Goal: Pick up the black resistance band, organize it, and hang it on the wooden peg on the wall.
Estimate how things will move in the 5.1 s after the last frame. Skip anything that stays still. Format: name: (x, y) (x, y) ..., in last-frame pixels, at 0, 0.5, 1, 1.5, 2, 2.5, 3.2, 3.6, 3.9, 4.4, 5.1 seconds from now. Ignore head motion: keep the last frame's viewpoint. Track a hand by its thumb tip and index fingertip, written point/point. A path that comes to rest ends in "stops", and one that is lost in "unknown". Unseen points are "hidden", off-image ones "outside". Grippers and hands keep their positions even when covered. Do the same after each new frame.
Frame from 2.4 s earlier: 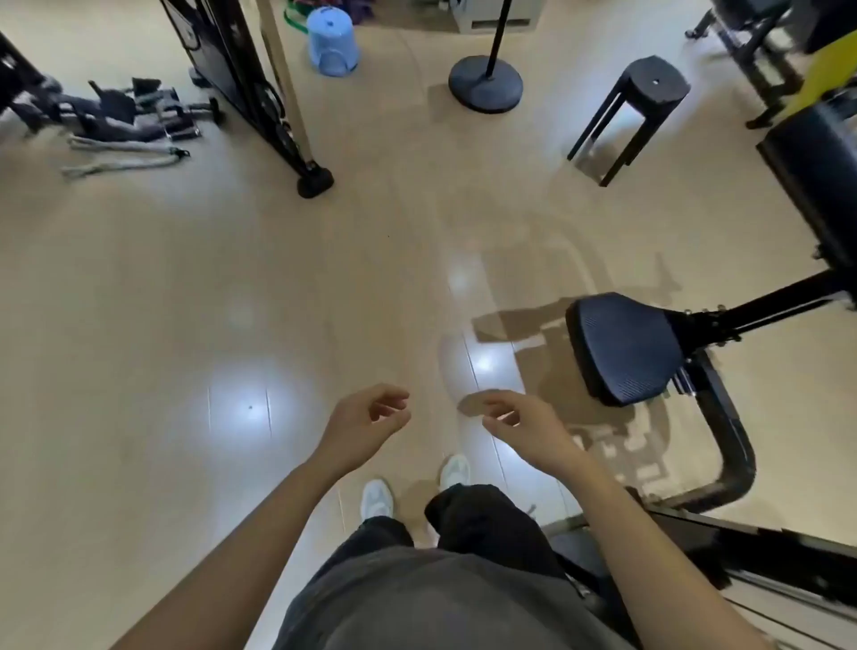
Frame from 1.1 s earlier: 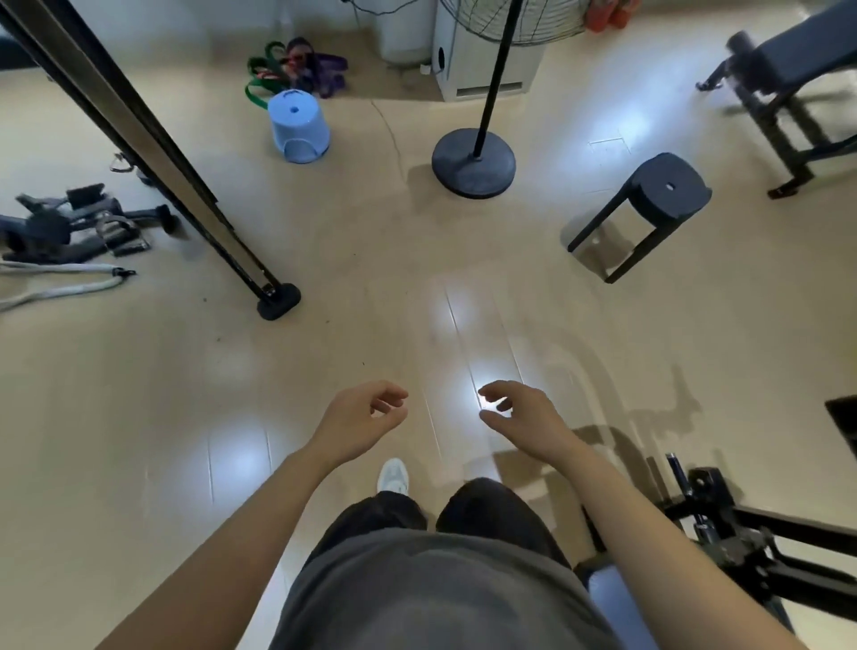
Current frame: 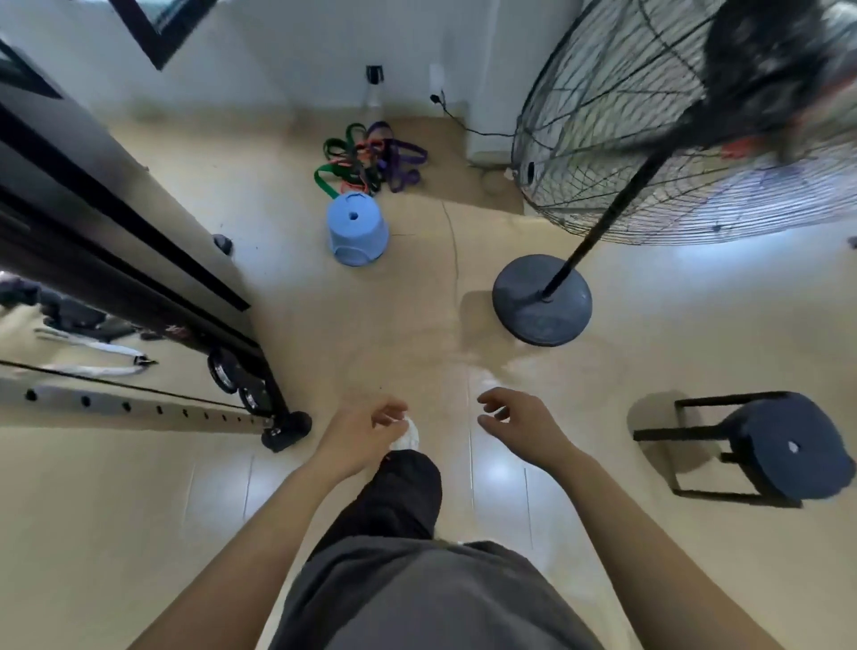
black resistance band: (360, 163) (360, 163) (360, 163) (360, 163) (360, 163) (360, 163) (360, 163) (360, 163) (362, 165) (366, 179) (358, 119)
left hand: (404, 424)/(410, 411) (356, 260)/(356, 255) (297, 162)/(298, 157) (268, 60)/(274, 63) (305, 4)/(309, 3) outside outside (323, 71)/(327, 75) (350, 141)/(356, 142) (353, 158)/(353, 157) (338, 66)/(339, 65)
right hand: (480, 418)/(480, 403) (426, 256)/(423, 251) (358, 159)/(356, 162) (320, 75)/(322, 79) (349, 19)/(348, 20) (337, 14)/(341, 19) outside (346, 74)/(348, 77) (360, 149)/(365, 153) (363, 169)/(365, 167) (360, 69)/(361, 65)

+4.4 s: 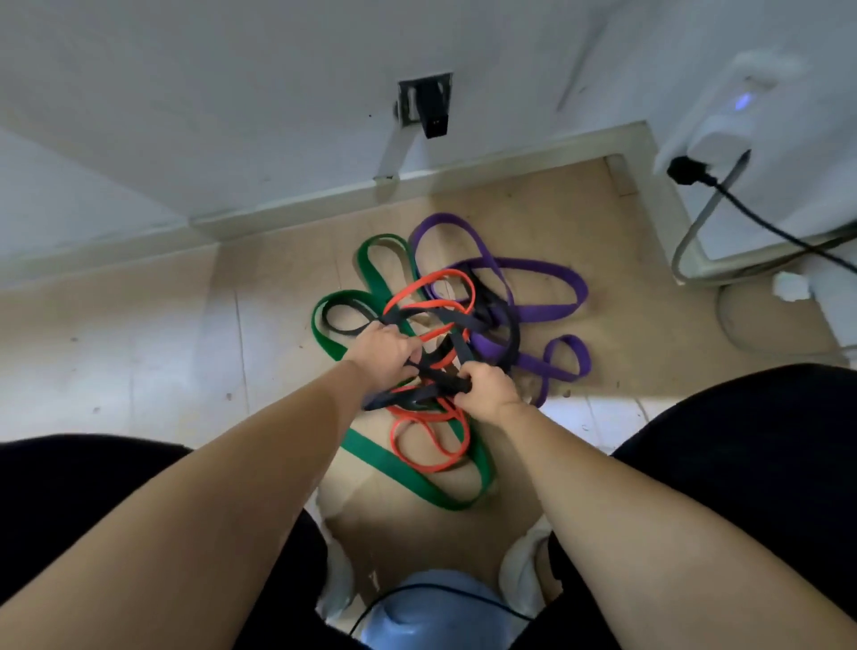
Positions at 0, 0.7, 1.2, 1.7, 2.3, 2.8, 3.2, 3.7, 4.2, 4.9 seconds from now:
black resistance band: (437, 371) (448, 304) (458, 195) (438, 234) (428, 220) (410, 232) (477, 208) (468, 227) (443, 157) (393, 186)
left hand: (416, 368)/(412, 359) (379, 168)/(377, 155) outside outside/(452, 13) outside outside (354, 197)/(357, 176) (543, 93)/(531, 50) (476, 90)/(467, 83) (425, 16)/(439, 16)
right hand: (456, 399)/(458, 390) (508, 163)/(513, 139) outside (507, 15)/outside (454, 250)/(455, 248) (487, 138)/(494, 122) outside outside outside (449, 61)/outside

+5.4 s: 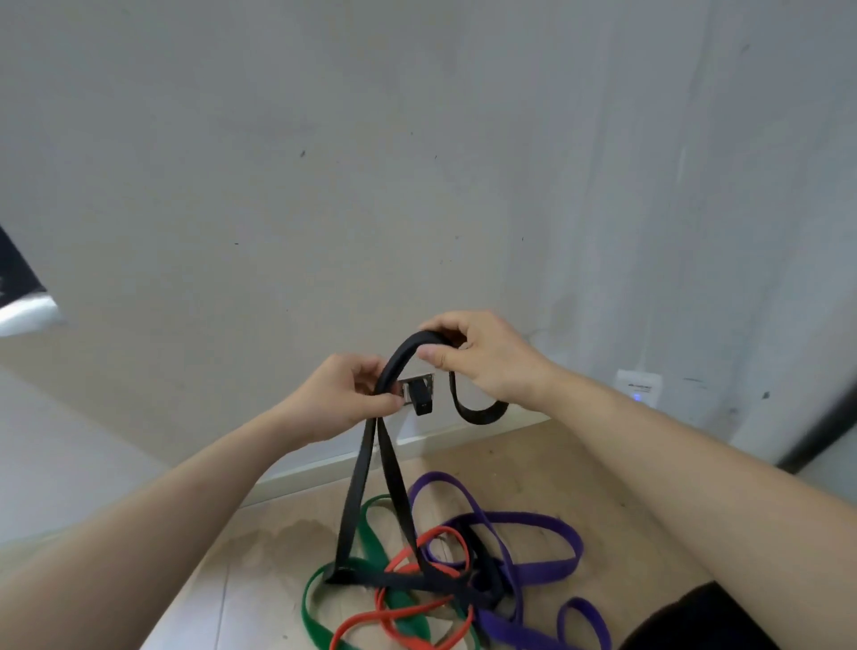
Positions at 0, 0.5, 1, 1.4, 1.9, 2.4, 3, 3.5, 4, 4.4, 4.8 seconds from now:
black resistance band: (395, 442) (405, 403) (425, 423) (427, 456) (435, 450) (452, 410) (423, 412) (399, 467) (444, 411) (431, 433) (430, 453)
left hand: (399, 405)/(395, 400) (388, 374)/(388, 354) (387, 317)/(391, 303) (422, 353)/(427, 333) (424, 392)/(428, 371) (431, 410)/(428, 396) (391, 334)/(396, 319) (409, 363)/(415, 342) (428, 393)/(422, 372) (411, 363)/(408, 356) (438, 371)/(439, 354)
right hand: (421, 349)/(414, 344) (510, 288)/(501, 291) (468, 393)/(467, 384) (426, 367)/(420, 344) (444, 334)/(436, 322) (516, 261)/(512, 242) (492, 409)/(483, 392) (419, 370)/(415, 343) (467, 303)/(461, 281) (496, 363)/(483, 332) (445, 405)/(429, 379)

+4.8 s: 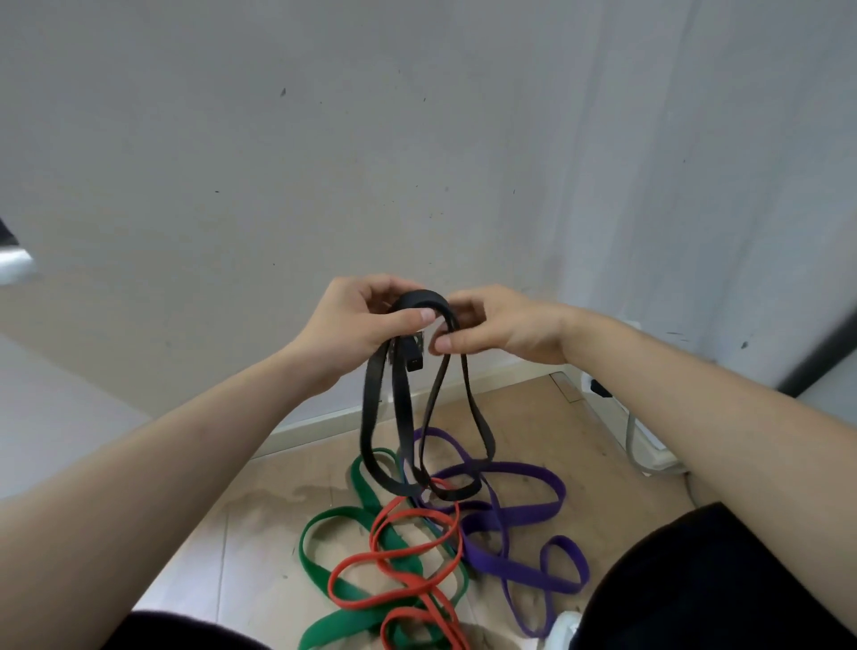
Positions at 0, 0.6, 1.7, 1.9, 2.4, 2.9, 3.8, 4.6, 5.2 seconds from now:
black resistance band: (422, 395) (429, 347) (417, 399) (433, 361) (430, 397) (425, 401) (467, 359) (472, 376) (448, 408)
left hand: (429, 316)/(430, 300) (419, 355)/(415, 343) (415, 323)/(413, 293) (411, 331)/(412, 313) (417, 315)/(418, 289) (430, 339)/(423, 287) (385, 316)/(376, 310) (352, 328)/(359, 318) (439, 340)/(439, 307)
right hand: (435, 349)/(420, 326) (482, 225)/(479, 221) (432, 303)/(430, 286) (450, 266)/(450, 250) (472, 359)/(455, 340) (440, 310)/(430, 291) (497, 262)/(495, 247) (502, 283)/(499, 280) (460, 318)/(451, 307)

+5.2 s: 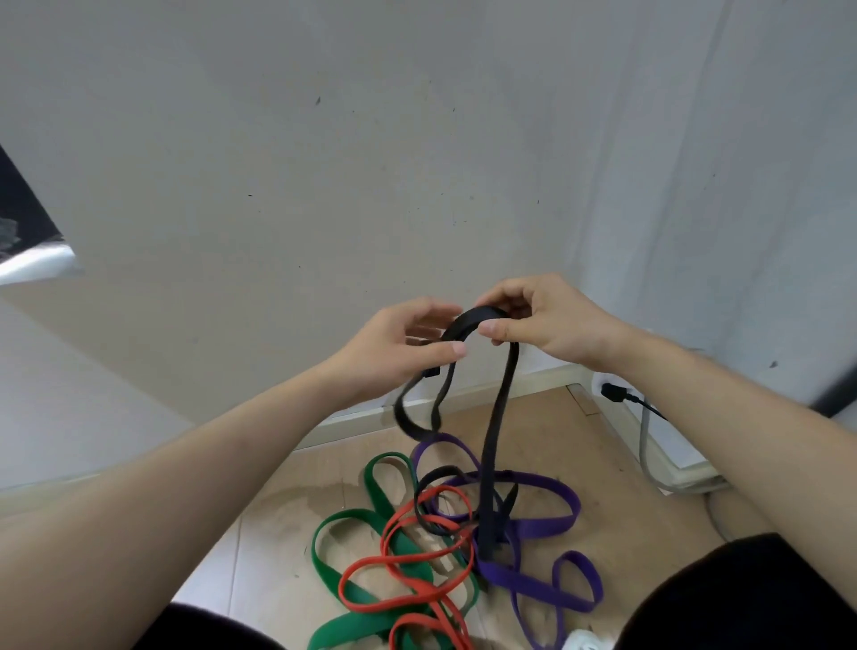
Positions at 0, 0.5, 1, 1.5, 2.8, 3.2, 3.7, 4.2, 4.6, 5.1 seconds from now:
black resistance band: (469, 415) (467, 399) (430, 382) (429, 373) (430, 374) (453, 381) (439, 384) (440, 375) (462, 367) (439, 347)
left hand: (463, 347)/(462, 315) (439, 303)/(440, 298) (410, 262)/(412, 261) (385, 244)/(389, 246) (421, 272)/(419, 277) (460, 295)/(451, 283) (439, 285)/(436, 278) (478, 363)/(470, 335) (476, 384)/(471, 372) (439, 356)/(437, 352)
right hand: (483, 327)/(475, 315) (474, 400)/(470, 388) (434, 377)/(426, 347) (433, 386)/(431, 367) (474, 318)/(472, 300) (456, 296)/(456, 273) (466, 294)/(465, 277) (466, 263)/(458, 235) (512, 233)/(505, 210) (547, 278)/(545, 261)

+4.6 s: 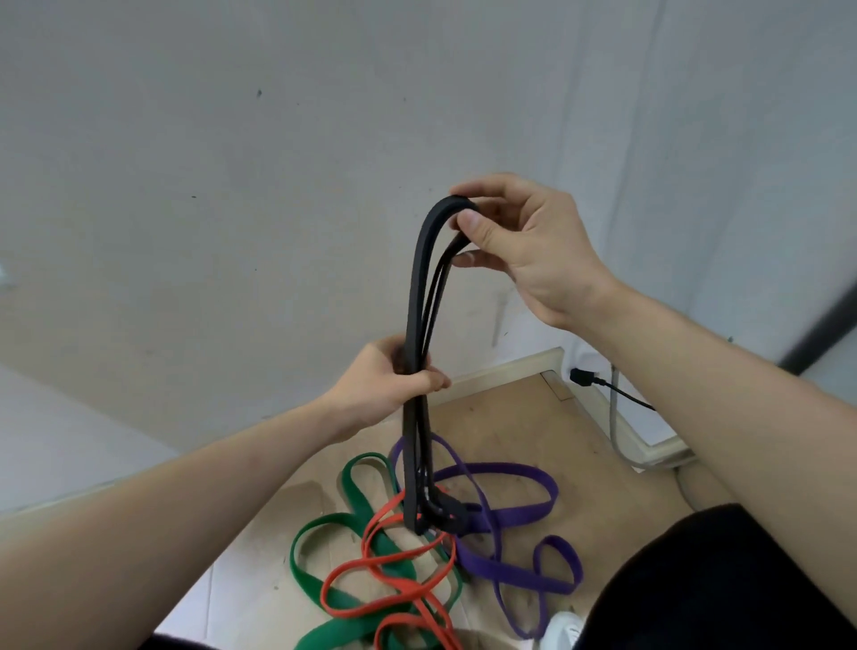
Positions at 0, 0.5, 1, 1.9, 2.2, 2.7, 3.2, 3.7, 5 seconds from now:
black resistance band: (423, 365) (401, 345) (396, 389) (423, 314) (423, 333) (405, 329) (341, 265) outside outside
left hand: (441, 380)/(435, 368) (401, 354)/(399, 351) (414, 366)/(416, 357) (411, 336)/(410, 327) (398, 313)/(402, 307) (397, 300)/(401, 282) (306, 174)/(299, 148) outside outside
right hand: (463, 224)/(455, 201) (506, 269)/(502, 251) (411, 376)/(403, 345) (476, 241)/(471, 235) (469, 358)/(458, 339) (422, 316)/(413, 298) (401, 207)/(406, 181) outside outside

